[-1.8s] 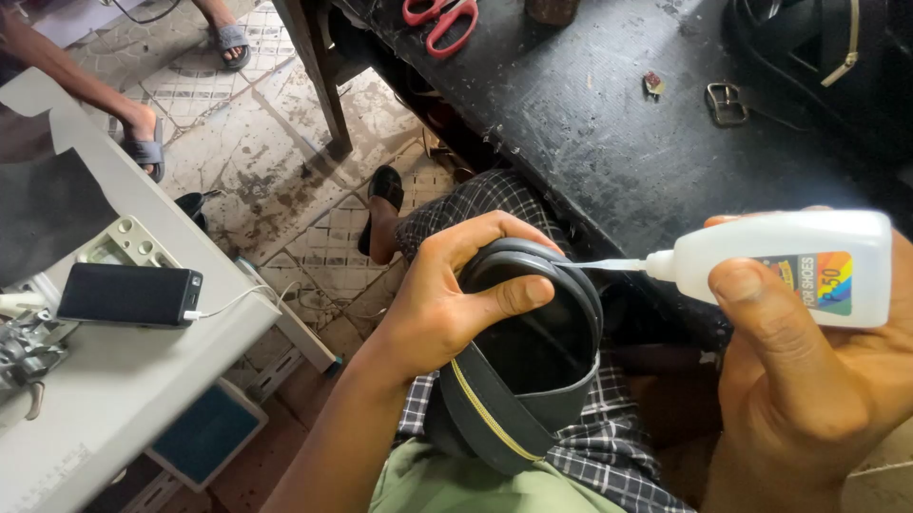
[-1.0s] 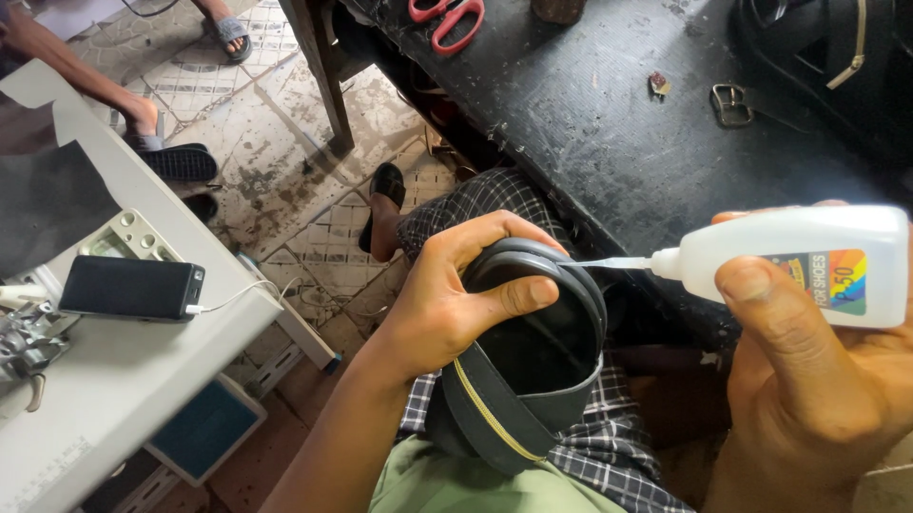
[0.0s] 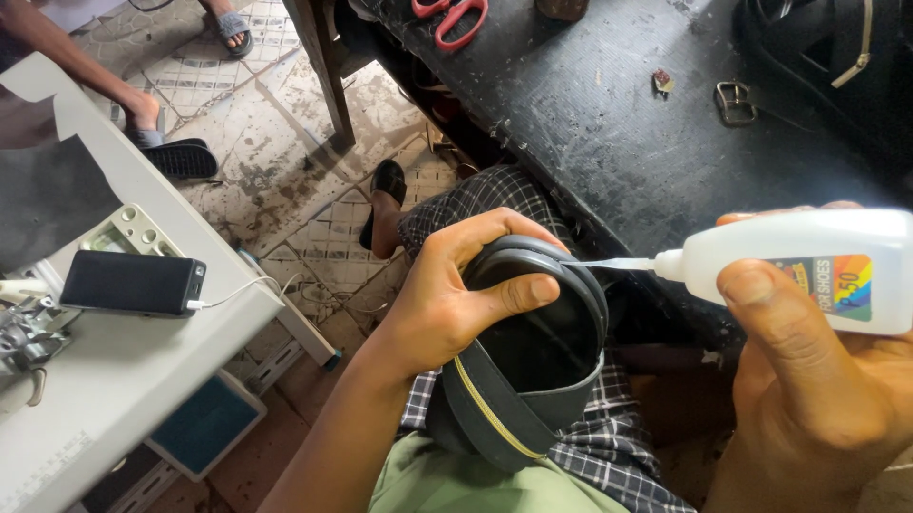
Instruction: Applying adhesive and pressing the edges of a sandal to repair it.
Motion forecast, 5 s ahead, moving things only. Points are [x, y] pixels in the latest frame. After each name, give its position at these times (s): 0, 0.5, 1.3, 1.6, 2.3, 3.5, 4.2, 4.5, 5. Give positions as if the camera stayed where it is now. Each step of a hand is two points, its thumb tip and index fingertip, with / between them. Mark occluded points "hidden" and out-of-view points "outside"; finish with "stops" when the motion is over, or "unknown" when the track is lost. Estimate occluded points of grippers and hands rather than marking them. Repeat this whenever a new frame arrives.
white glue bottle: [792, 268] [786, 269] [787, 272] [788, 275] [795, 285] [802, 301] stops
left hand: [556, 291]/[559, 256] [554, 293]/[557, 259] [552, 291]/[555, 257] [552, 291]/[555, 257] [552, 289]/[553, 255] [547, 284]/[548, 254] [543, 283]/[545, 254] stops
right hand: [750, 278]/[798, 226] [746, 273]/[796, 227] [752, 282]/[797, 229] [748, 284]/[771, 254] [751, 296]/[775, 271] [754, 314]/[772, 292] [756, 316]/[770, 288] [753, 316]/[771, 299] [754, 317]/[775, 299]

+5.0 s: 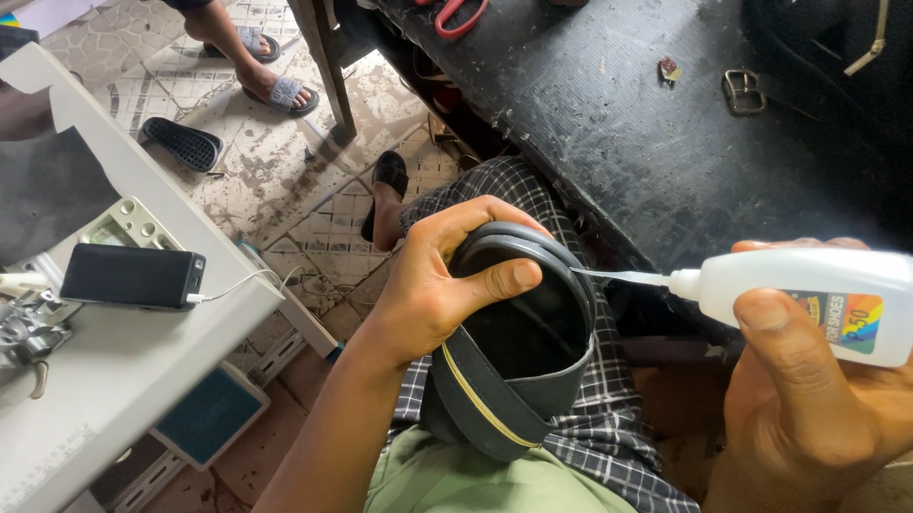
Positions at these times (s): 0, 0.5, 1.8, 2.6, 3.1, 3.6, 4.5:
white glue bottle: [805, 299] [805, 301] [895, 274] [794, 151] [801, 147] stops
left hand: [538, 275]/[541, 245] [537, 275]/[541, 245] [528, 277]/[532, 247] [524, 274]/[526, 242] [522, 273]/[524, 241] [495, 267]/[522, 257] [526, 284]/[529, 247]
right hand: [758, 310]/[779, 292] [760, 312]/[774, 299] outside/[903, 267] [764, 157]/[816, 145] [828, 187]/[894, 175] [592, 279]/[562, 269] [563, 304]/[557, 270]

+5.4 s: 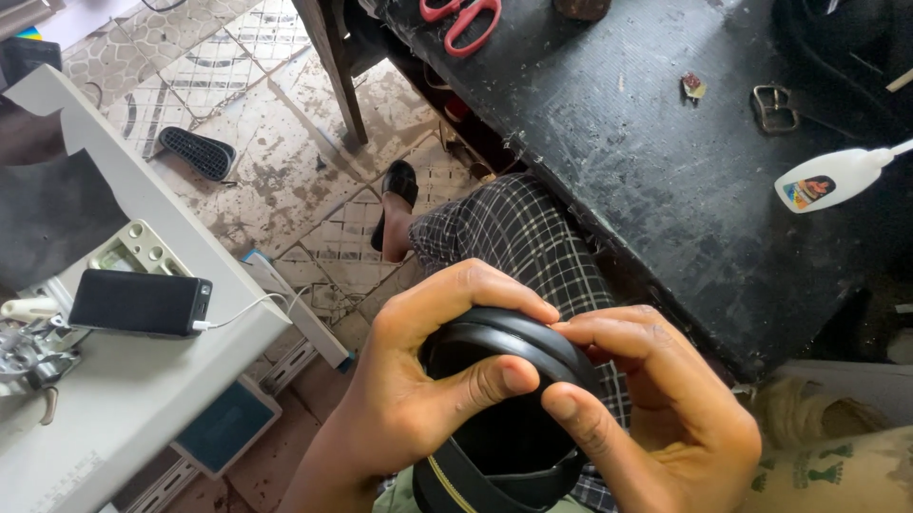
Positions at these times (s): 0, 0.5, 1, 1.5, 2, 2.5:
black sandal with gold stripe: [505, 419] [509, 427] [517, 431] [518, 437] [521, 438] [524, 447]
left hand: [540, 371]/[543, 314] [549, 362]/[540, 319] [558, 359]/[537, 326] [560, 367]/[537, 333] [562, 368]/[539, 333] [565, 378]/[540, 341]
right hand: [550, 387]/[564, 332] [547, 379]/[567, 334] [544, 378]/[565, 344] [548, 380]/[567, 353] [551, 383]/[573, 357] [552, 393]/[579, 361]

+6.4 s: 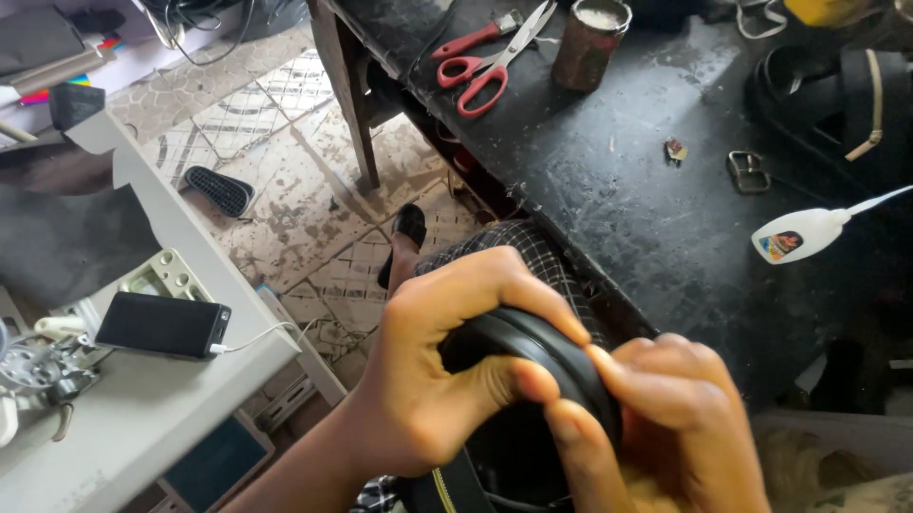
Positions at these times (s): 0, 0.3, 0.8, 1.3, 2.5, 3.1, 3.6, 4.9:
black sandal with gold stripe: [514, 427] [493, 429] [485, 427] [494, 429] [481, 425] [475, 414] [482, 420] [471, 425]
left hand: [588, 376]/[566, 332] [520, 356]/[517, 327] [503, 343]/[494, 319] [522, 352]/[506, 320] [496, 347]/[496, 319] [485, 333]/[486, 308] [484, 346]/[494, 319] [466, 351]/[481, 320]
right hand: [551, 411]/[607, 378] [518, 381]/[554, 347] [554, 361]/[534, 335] [550, 330]/[548, 351] [629, 335]/[546, 312] [599, 460]/[586, 343] [720, 511]/[719, 358] [715, 464]/[727, 464]

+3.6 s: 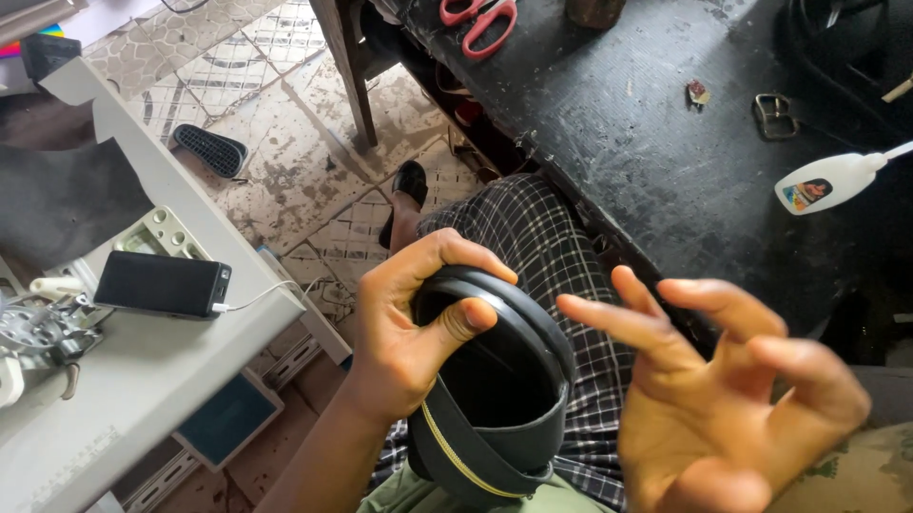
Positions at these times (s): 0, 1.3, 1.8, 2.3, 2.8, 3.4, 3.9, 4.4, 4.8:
black sandal with gold stripe: [492, 385] [480, 389] [483, 390] [478, 380] [481, 384] [493, 392] [491, 400] [488, 425] [496, 441]
left hand: [494, 308]/[502, 281] [475, 313]/[489, 282] [507, 307]/[506, 286] [481, 293]/[486, 271] [486, 297]/[487, 274] [498, 303]/[498, 278] [504, 316]/[498, 287] [514, 350]/[498, 316] [526, 371]/[504, 335]
right hand: [752, 475]/[749, 316] [728, 427]/[740, 426] [568, 386]/[568, 397] unknown

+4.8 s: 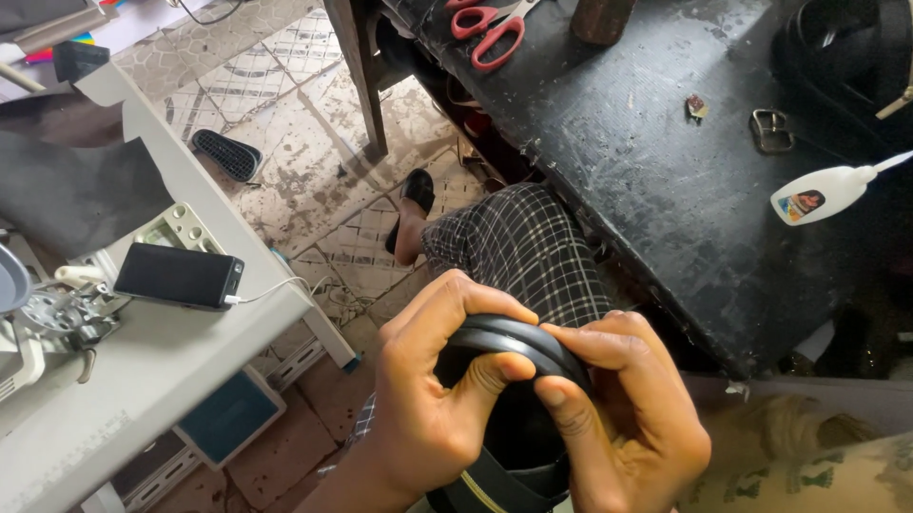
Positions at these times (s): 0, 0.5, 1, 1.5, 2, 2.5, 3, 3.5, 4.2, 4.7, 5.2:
black sandal with gold stripe: [511, 422] [517, 433] [524, 439] [528, 429] [526, 424] [528, 420] [523, 410] [518, 410] [520, 408] [521, 412] [523, 416]
left hand: [542, 352]/[520, 321] [543, 363]/[520, 336] [555, 383]/[531, 346] [517, 385]/[549, 332] [510, 367]/[537, 350] [520, 367]/[540, 351] [508, 352]/[528, 334] [503, 349]/[519, 331] [505, 349]/[522, 333] [501, 349]/[524, 342] [502, 362]/[527, 349]
right hand: [534, 377]/[553, 340] [535, 394]/[556, 357] [544, 417]/[571, 371] [568, 434]/[591, 376] [547, 418]/[579, 378] [554, 411]/[583, 384] [541, 408]/[569, 365] [536, 412]/[558, 349] [539, 403]/[568, 357] [541, 411]/[568, 359] [551, 421]/[577, 365]

